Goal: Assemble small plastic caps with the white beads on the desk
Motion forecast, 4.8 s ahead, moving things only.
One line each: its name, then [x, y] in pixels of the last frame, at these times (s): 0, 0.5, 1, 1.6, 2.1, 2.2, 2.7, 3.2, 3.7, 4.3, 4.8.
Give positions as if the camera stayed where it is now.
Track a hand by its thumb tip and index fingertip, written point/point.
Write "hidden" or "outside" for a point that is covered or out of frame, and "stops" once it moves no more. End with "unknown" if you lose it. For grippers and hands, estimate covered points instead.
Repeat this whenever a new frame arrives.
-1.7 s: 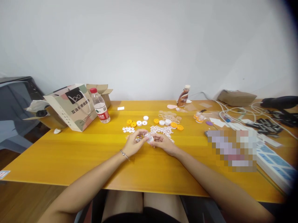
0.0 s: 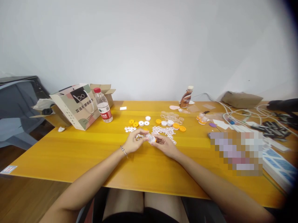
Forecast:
right hand: [151, 143]/[148, 137] [151, 143]/[146, 139] [154, 140]/[152, 144] [152, 142]/[150, 145] [149, 144]/[146, 138] [150, 143]/[146, 141] [150, 143]/[146, 139] [151, 142]/[149, 142] stops

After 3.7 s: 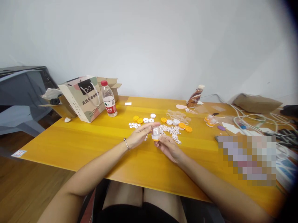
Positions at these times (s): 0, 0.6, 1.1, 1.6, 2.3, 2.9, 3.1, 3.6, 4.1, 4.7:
white and orange round cap assembly: [156, 136] [155, 138] [155, 138] [153, 139] [153, 140] [153, 141] [153, 141] [157, 138] [190, 130] [216, 124]
clear plastic cover: [156, 131] [153, 134] [154, 134] [153, 136] [151, 137] [151, 138] [152, 138] [157, 135] [187, 128] [215, 122]
left hand: [154, 131]/[158, 129] [158, 134]/[157, 127] [157, 134]/[153, 130] [154, 134]/[158, 131] [149, 134]/[155, 132] [150, 136]/[154, 134] [152, 136]/[153, 134] [157, 139]/[160, 128] [149, 129]/[151, 122] [128, 123]/[130, 123]
right hand: [157, 139]/[155, 140] [154, 141]/[152, 140] [155, 140]/[153, 140] [155, 141]/[151, 141] [152, 142]/[148, 138] [153, 142]/[148, 138] [153, 143]/[148, 138] [156, 139]/[154, 135] unknown

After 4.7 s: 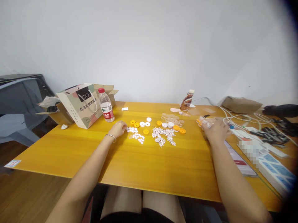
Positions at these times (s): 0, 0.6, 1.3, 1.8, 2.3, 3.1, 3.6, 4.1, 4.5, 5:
small white plastic wheel: [128, 129] [136, 138] [150, 152] [150, 152] hidden hidden hidden hidden hidden hidden
orange plastic disc: hidden hidden [137, 125] [151, 140] [151, 153] [150, 153] [149, 153] [148, 150] stops
left hand: [125, 127]/[127, 127] [150, 148]/[151, 148] [138, 127]/[137, 127] [147, 141]/[148, 141] [150, 153]/[150, 151] [129, 135]/[129, 137] [129, 137]/[130, 138] [129, 134]/[129, 136] [148, 141]/[149, 142] [150, 142]/[151, 141]
right hand: [203, 123]/[214, 118] [198, 121]/[200, 117] [190, 121]/[192, 118] [188, 121]/[189, 118] [187, 122]/[188, 119] [163, 138]/[161, 138] [152, 159]/[150, 149] [151, 155]/[149, 147] [152, 143]/[151, 143] [152, 141]/[152, 143]

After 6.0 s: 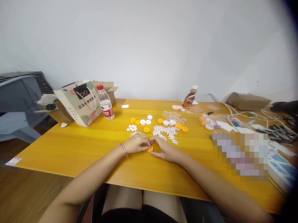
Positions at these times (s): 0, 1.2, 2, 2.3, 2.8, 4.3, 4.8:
orange plastic disc: [150, 149] [150, 149] [151, 142] [153, 141] [152, 138] [149, 135] [148, 135]
left hand: [150, 148]/[150, 148] [149, 146]/[149, 147] [150, 144]/[149, 143] [149, 142]/[150, 140] [145, 138]/[145, 138] stops
right hand: [152, 152]/[150, 145] [152, 151]/[150, 150] [151, 145]/[150, 141] [151, 144]/[150, 138] [152, 140]/[151, 135] [149, 138]/[149, 131] [148, 139]/[148, 132]

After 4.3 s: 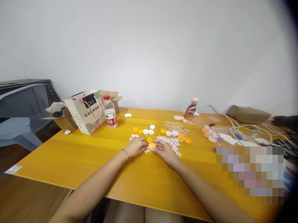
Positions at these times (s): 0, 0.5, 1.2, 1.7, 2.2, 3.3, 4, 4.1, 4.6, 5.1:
left hand: [148, 147]/[147, 147] [147, 148]/[146, 149] [150, 150]/[148, 149] [147, 144]/[148, 144] [151, 147]/[150, 147] [138, 144]/[139, 145] [138, 145]/[137, 145] [138, 145]/[138, 145] [140, 146]/[141, 146] [141, 145]/[141, 146]

